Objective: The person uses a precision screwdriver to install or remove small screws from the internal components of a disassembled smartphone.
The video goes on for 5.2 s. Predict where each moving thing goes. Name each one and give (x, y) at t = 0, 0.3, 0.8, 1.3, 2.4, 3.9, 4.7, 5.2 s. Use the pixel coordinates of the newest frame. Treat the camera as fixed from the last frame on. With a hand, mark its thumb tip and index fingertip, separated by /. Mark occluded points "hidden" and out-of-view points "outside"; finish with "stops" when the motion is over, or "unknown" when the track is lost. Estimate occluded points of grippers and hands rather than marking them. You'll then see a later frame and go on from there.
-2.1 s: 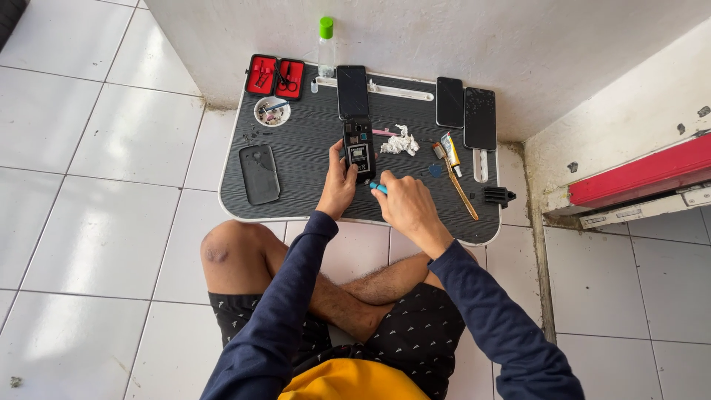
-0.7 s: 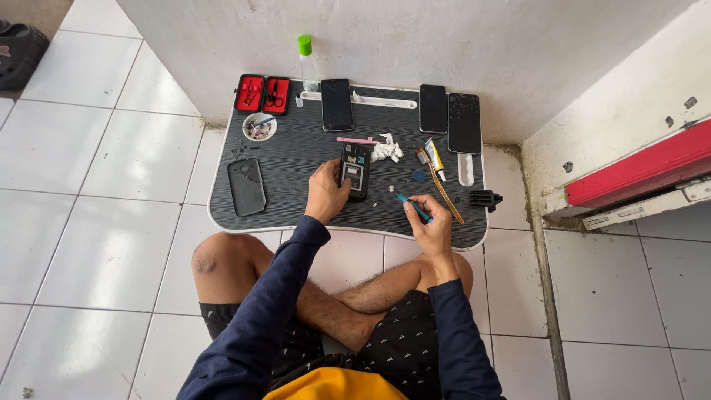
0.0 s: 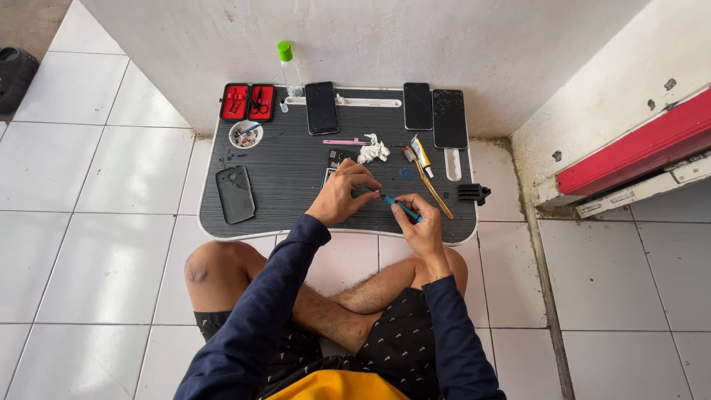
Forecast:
blue precision screwdriver: (400, 207) (400, 208) (412, 194) (412, 196) (423, 196) (385, 195) (380, 196) (379, 195)
left hand: (378, 194)/(377, 189) (378, 196)/(376, 191) (382, 190)/(382, 189) (383, 191)/(385, 189) (353, 184)/(360, 176) (316, 182)/(318, 173) (332, 201)/(334, 196) (334, 205)/(335, 200)
right hand: (394, 207)/(394, 205) (393, 207)/(394, 205) (397, 193)/(398, 191) (390, 195)/(392, 194) (403, 191)/(402, 190) (371, 194)/(372, 196) (365, 194)/(366, 197) (363, 194)/(365, 198)

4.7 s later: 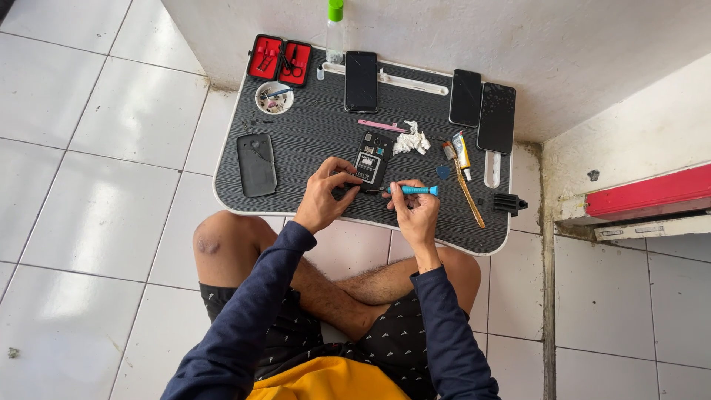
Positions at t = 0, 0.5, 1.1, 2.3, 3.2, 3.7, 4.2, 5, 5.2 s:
blue precision screwdriver: (409, 190) (408, 189) (408, 189) (408, 189) (396, 180) (388, 163) (383, 164) stops
left hand: (356, 187)/(359, 183) (357, 192)/(360, 187) (361, 194)/(362, 194) (360, 194)/(362, 194) (358, 173)/(362, 170) (395, 171)/(389, 157) (378, 174)/(372, 124) (384, 183)/(366, 118) (376, 176)/(367, 119)
right hand: (393, 185)/(393, 188) (392, 185)/(391, 189) (391, 184)/(391, 188) (391, 185)/(391, 189) (379, 180)/(385, 185) (377, 179)/(389, 187) (379, 162)/(376, 156) (374, 163)/(375, 154) (371, 166)/(369, 151)

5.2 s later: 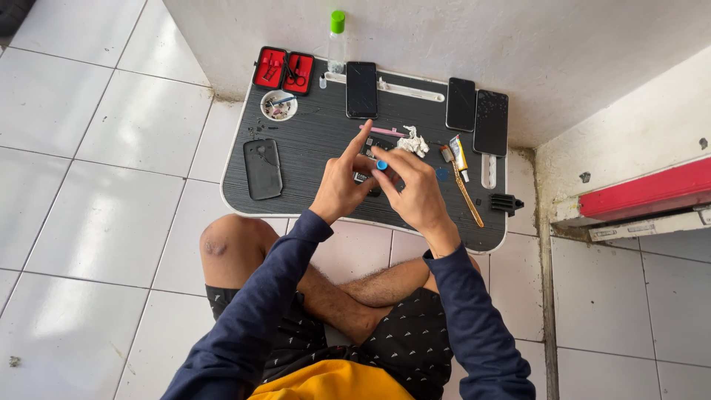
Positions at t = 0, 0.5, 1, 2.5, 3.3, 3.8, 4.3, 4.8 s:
left hand: (376, 177)/(368, 122) (384, 181)/(371, 124) (379, 179)/(369, 126) (380, 184)/(369, 122) (379, 182)/(377, 177) (380, 183)/(380, 174) (380, 182)/(374, 173) (378, 183)/(377, 179)
right hand: (373, 167)/(371, 152) (377, 166)/(378, 160) (375, 166)/(380, 163) (379, 173)/(386, 176) (376, 171)/(382, 169) (383, 172)/(383, 171) (377, 171)/(383, 170) (377, 173)/(380, 163)

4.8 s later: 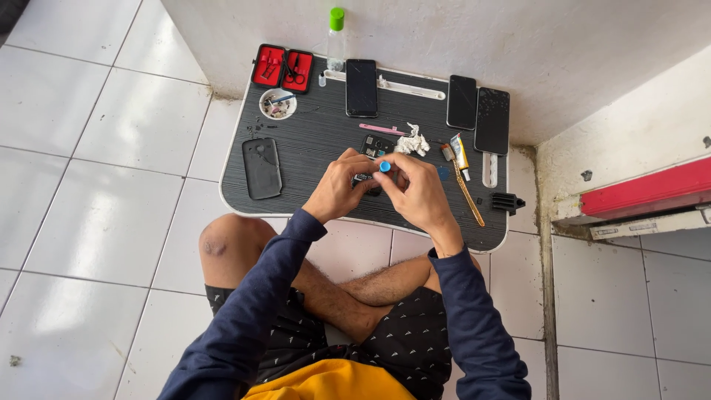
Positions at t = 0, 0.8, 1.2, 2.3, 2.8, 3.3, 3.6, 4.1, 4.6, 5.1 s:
blue precision screwdriver: (384, 168) (388, 173) (388, 171) (388, 175) (407, 172) (440, 189) (440, 179) (443, 185) stops
left hand: (378, 184)/(377, 181) (383, 188)/(381, 173) (381, 189)/(381, 174) (374, 184)/(382, 175) (336, 163)/(349, 151) (347, 160)/(350, 155) stops
right hand: (377, 175)/(380, 165) (382, 173)/(384, 172) (383, 174)/(386, 172) (376, 173)/(387, 177) (411, 163)/(418, 173) (445, 193)/(444, 185) (447, 176)/(442, 175) (453, 179)/(449, 181) stops

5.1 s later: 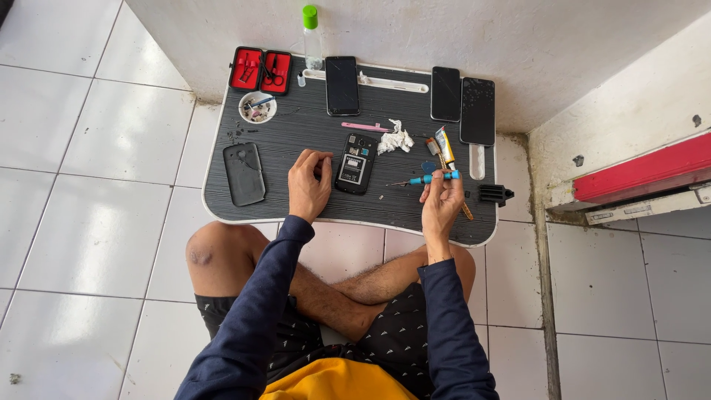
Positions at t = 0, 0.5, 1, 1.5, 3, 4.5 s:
blue precision screwdriver: (429, 179) (429, 181) (433, 180) (433, 180) (406, 180) (404, 183)
left hand: (326, 159)/(332, 159) (342, 165)/(345, 159) (385, 186)/(380, 185) (378, 185)/(376, 185) (329, 170)/(332, 165) (336, 173)/(337, 170)
right hand: (439, 172)/(435, 174) (440, 174)/(433, 176) (445, 174)/(436, 177) (444, 174)/(436, 177) (415, 172)/(410, 176) (410, 177)/(407, 179)

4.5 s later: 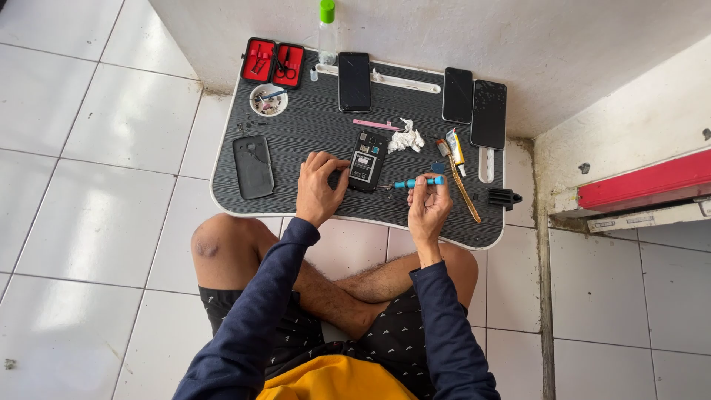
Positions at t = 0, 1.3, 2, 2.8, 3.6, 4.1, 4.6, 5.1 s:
blue precision screwdriver: (414, 183) (415, 183) (416, 182) (441, 182) (433, 182) (424, 183) (423, 183) (411, 187)
left hand: (346, 170)/(348, 167) (366, 189)/(368, 189) (391, 160)/(357, 137) (386, 167)/(353, 142) (367, 151)/(354, 129) stops
right hand: (421, 178)/(417, 179) (422, 179)/(418, 180) (425, 177)/(421, 179) (452, 178)/(445, 179) (445, 179)/(437, 179) (430, 182)/(426, 180) (429, 182)/(426, 181) (416, 186)/(414, 182)

